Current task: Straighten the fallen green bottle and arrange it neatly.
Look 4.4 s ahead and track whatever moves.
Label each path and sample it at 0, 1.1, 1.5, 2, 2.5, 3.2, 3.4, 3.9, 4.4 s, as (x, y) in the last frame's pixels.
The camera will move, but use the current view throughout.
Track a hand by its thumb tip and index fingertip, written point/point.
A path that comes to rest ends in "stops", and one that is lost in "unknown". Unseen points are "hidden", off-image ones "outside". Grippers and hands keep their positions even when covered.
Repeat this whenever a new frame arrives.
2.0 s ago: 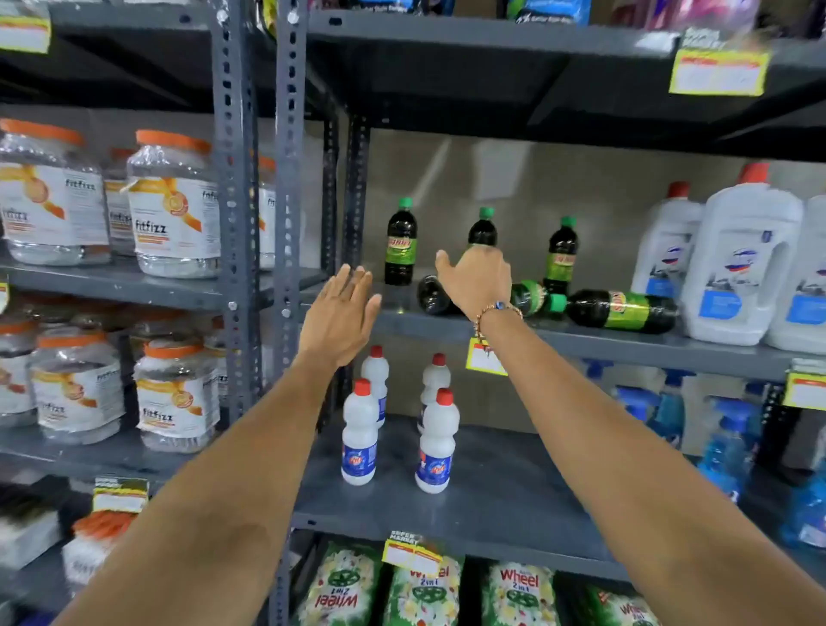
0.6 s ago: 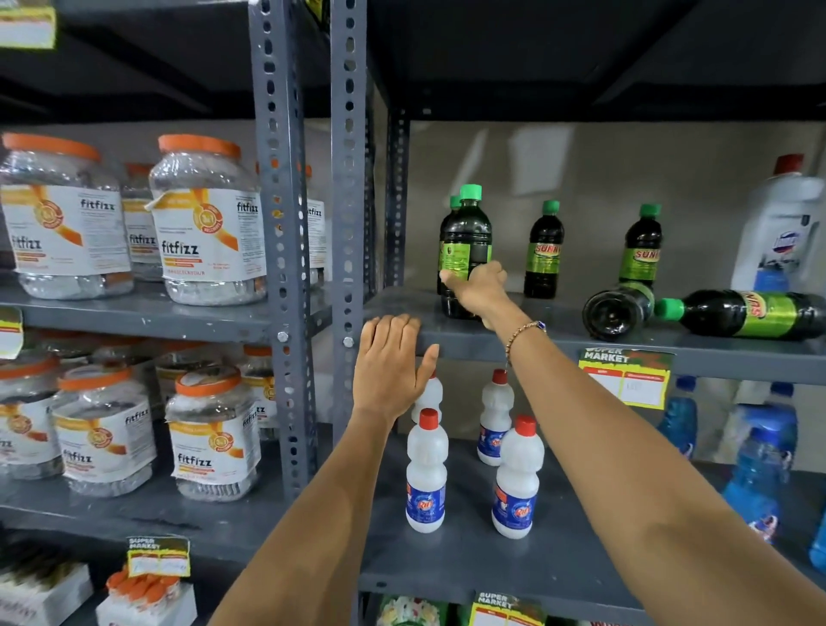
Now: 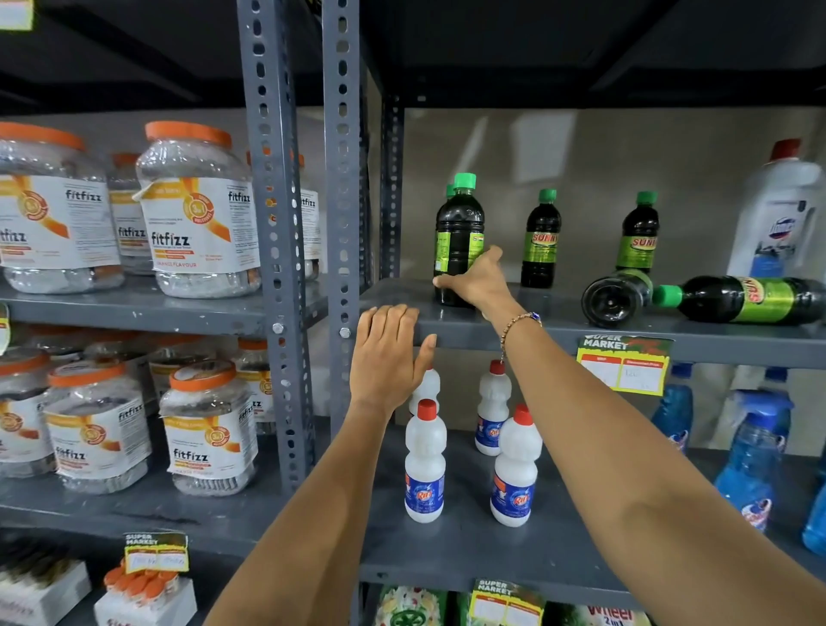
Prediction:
left hand: (426, 329)/(405, 317) (429, 328)/(406, 317) (429, 329)/(406, 317) (428, 327)/(408, 323) (453, 288)/(429, 270) (453, 295)/(436, 282) (453, 297)/(434, 280) (449, 298)/(432, 279) (503, 284)/(501, 293)
right hand: (437, 281)/(481, 259) (432, 292)/(470, 272) (432, 294)/(474, 269) (433, 297)/(472, 274) (459, 296)/(478, 274) (462, 303)/(473, 281) (463, 305)/(470, 284) (464, 304)/(465, 284) (555, 250)/(588, 245)

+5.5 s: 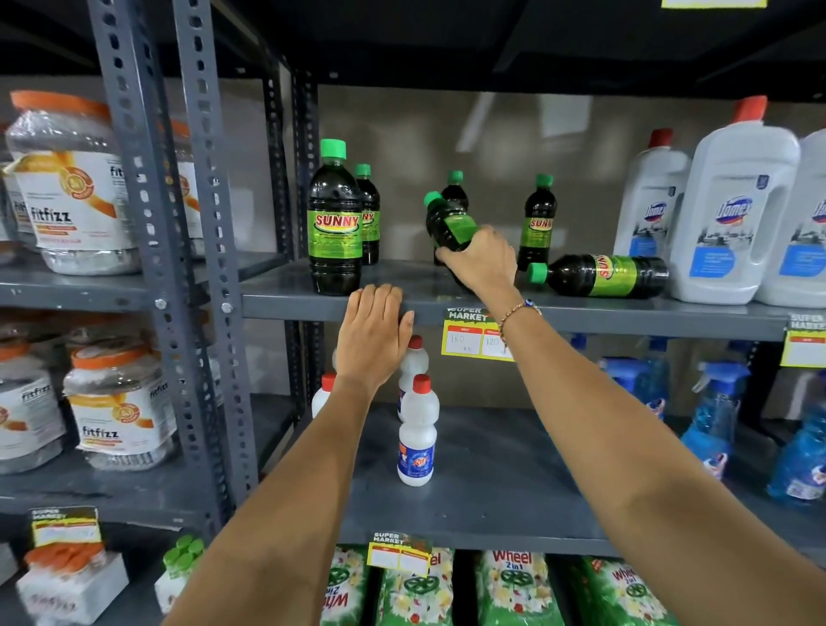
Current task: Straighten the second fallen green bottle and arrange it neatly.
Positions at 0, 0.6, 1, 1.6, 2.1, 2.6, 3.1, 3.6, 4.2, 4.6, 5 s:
left hand: (404, 309)/(389, 297) (401, 310)/(390, 295) (401, 310)/(390, 295) (402, 311)/(389, 296) (402, 312)/(390, 297) (403, 312)/(391, 297) (428, 274)/(420, 273) (460, 269)/(441, 251) (464, 276)/(443, 254) (467, 281)/(444, 258) (469, 283)/(447, 257)
right hand: (439, 248)/(473, 241) (431, 268)/(471, 247) (435, 268)/(479, 248) (436, 277)/(478, 256) (438, 283)/(470, 259) (438, 281)/(473, 259) (468, 275)/(496, 247) (458, 278)/(462, 268) (467, 282)/(468, 267) (470, 287)/(467, 275) (474, 288)/(471, 275)

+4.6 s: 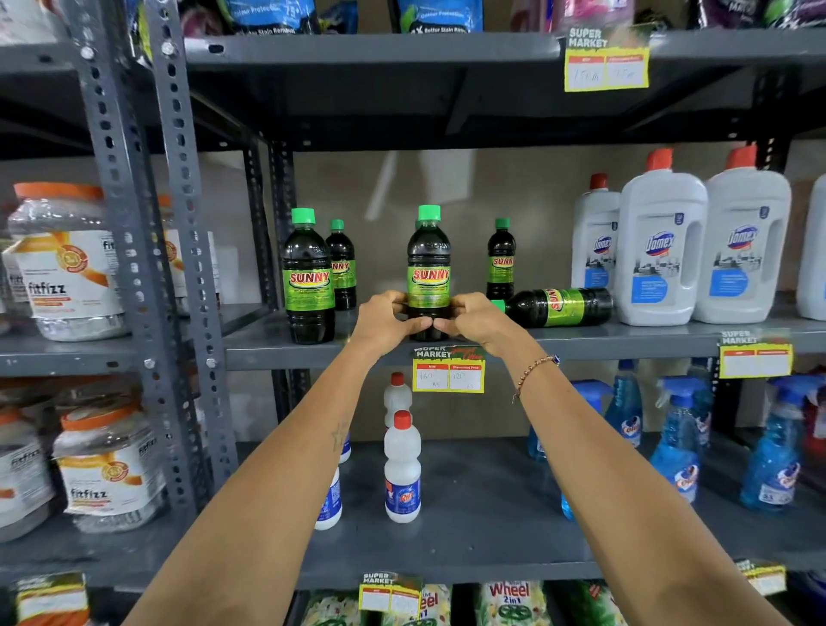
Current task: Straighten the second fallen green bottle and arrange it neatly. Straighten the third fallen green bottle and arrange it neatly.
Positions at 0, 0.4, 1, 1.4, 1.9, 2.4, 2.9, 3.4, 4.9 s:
dark Sunny bottle with green cap: (556, 307) (556, 307) (556, 307) (560, 306) (539, 305) (537, 281) (527, 269) stops
left hand: (430, 323)/(410, 302) (432, 324)/(412, 302) (432, 324)/(410, 302) (454, 315)/(455, 331) (522, 353)/(496, 337) (520, 350)/(495, 338) (519, 351)/(495, 338) (518, 350)/(495, 337) (521, 278)/(500, 274)
right hand: (436, 327)/(434, 316) (438, 328)/(437, 315) (439, 327)/(437, 313) (508, 312)/(506, 289) (554, 329)/(544, 290) (537, 287)/(538, 268) (525, 280)/(528, 275) (518, 303)/(527, 289) (543, 310)/(550, 291)

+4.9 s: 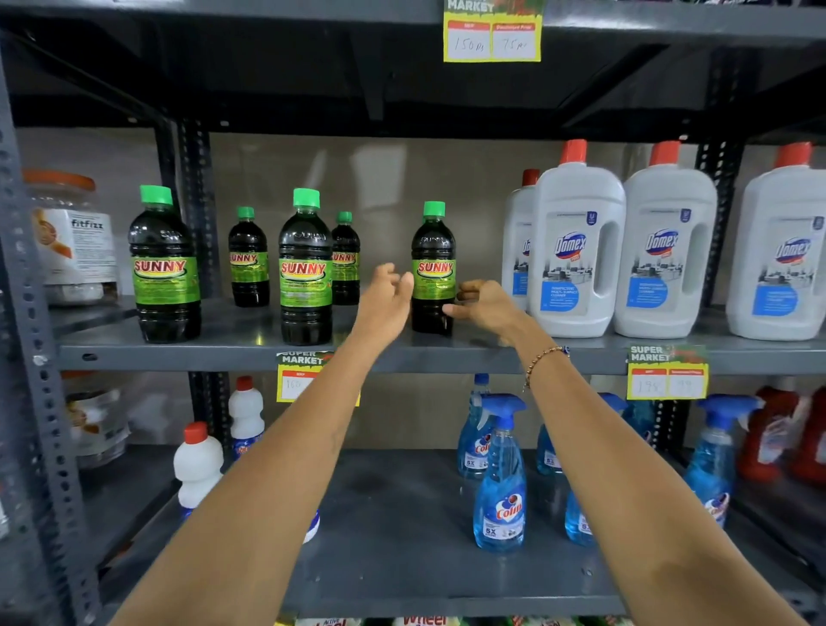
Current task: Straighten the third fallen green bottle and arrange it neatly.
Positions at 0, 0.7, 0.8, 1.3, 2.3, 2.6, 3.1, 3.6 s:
left hand: (411, 276)/(397, 271) (436, 327)/(424, 310) (437, 327)/(424, 310) (436, 331)/(423, 313) (300, 311)/(294, 302) stops
right hand: (442, 314)/(459, 293) (451, 318)/(456, 298) (452, 319)/(457, 299) (451, 323)/(458, 305) (311, 329)/(321, 306) (312, 331)/(326, 306) stops

